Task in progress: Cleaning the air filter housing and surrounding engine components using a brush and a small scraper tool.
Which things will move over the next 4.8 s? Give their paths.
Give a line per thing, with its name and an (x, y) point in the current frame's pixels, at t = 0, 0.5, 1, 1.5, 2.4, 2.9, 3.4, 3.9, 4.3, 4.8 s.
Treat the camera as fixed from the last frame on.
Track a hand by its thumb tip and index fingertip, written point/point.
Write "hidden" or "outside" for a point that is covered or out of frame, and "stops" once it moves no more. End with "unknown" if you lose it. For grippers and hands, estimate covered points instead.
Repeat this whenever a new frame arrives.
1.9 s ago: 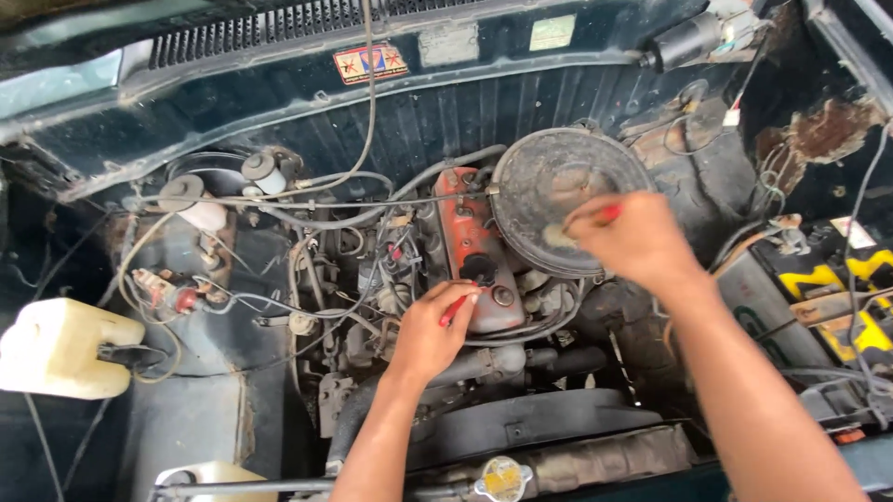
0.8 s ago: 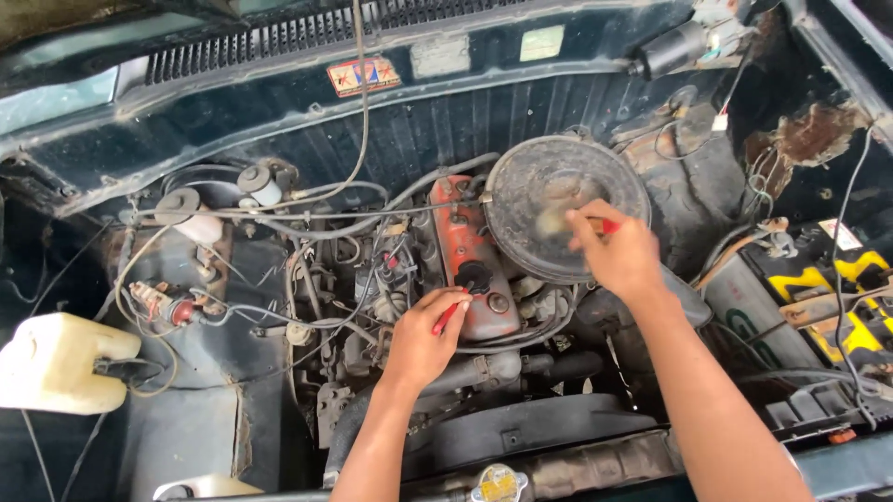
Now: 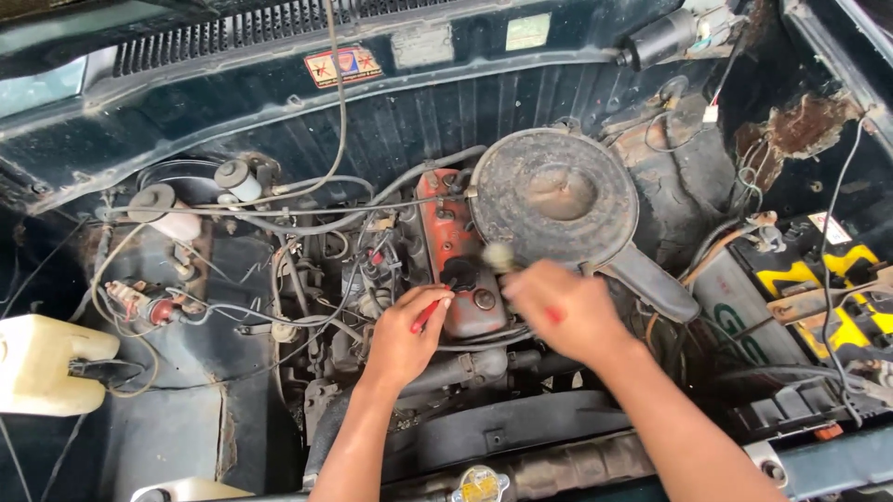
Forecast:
pale-bristled brush with red-tipped wooden handle: (526, 286) (522, 319) (525, 319) (552, 315) (575, 256) (581, 253) (600, 243) (589, 231) (584, 243) (599, 234)
red-handled brush with black tip: (430, 310) (421, 308) (431, 311) (436, 315) (428, 299) (499, 285) (514, 283) (506, 282) (478, 270) (470, 273)
left hand: (445, 304)/(455, 301) (437, 301)/(447, 297) (448, 303)/(460, 299) (452, 305)/(465, 301) (445, 288)/(455, 282) (517, 272)/(528, 264) (531, 280)/(546, 276) (520, 280)/(533, 271) (488, 266)/(500, 254) (480, 265)/(491, 254)
right hand: (508, 293)/(518, 293) (528, 331)/(521, 322) (526, 330)/(517, 318) (550, 336)/(551, 321) (550, 254)/(558, 256) (563, 246)/(571, 249) (585, 231)/(584, 239) (585, 232)/(578, 221) (583, 246)/(570, 271) (592, 229)/(584, 222)

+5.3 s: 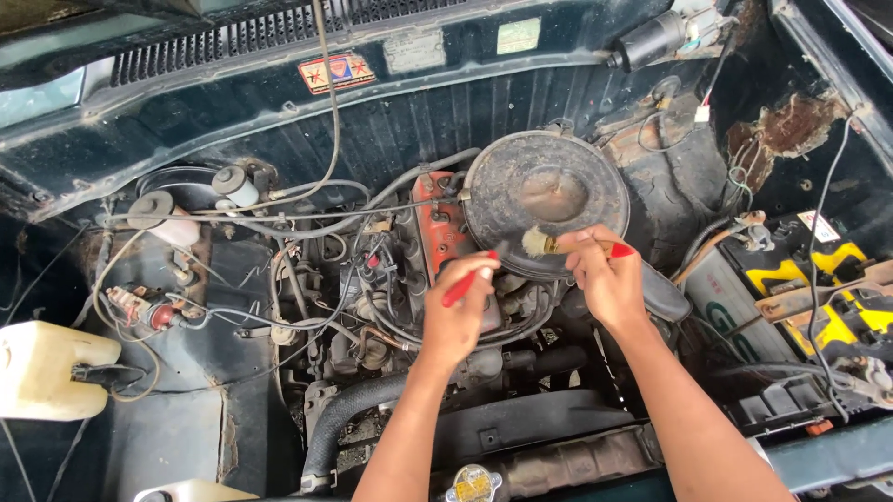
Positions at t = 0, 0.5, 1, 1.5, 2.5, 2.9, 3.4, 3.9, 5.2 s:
pale-bristled brush with red-tipped wooden handle: (578, 245) (583, 248) (605, 230) (587, 195) (583, 167) (546, 169) (571, 141) (567, 132) (485, 141)
red-handled brush with black tip: (472, 278) (474, 276) (482, 282) (497, 291) (494, 276) stops
left hand: (485, 271)/(498, 268) (482, 269)/(495, 265) (494, 274)/(509, 270) (507, 289)/(519, 286) (502, 282)/(512, 272) (503, 284)/(512, 273) stops
right hand: (584, 232)/(560, 245) (587, 240)/(576, 264) (608, 226)/(591, 221) (588, 189)/(578, 187) (588, 167)/(566, 162) (542, 176)/(538, 191) (576, 141)/(560, 140) (569, 138)/(555, 132) (485, 138)/(501, 151)

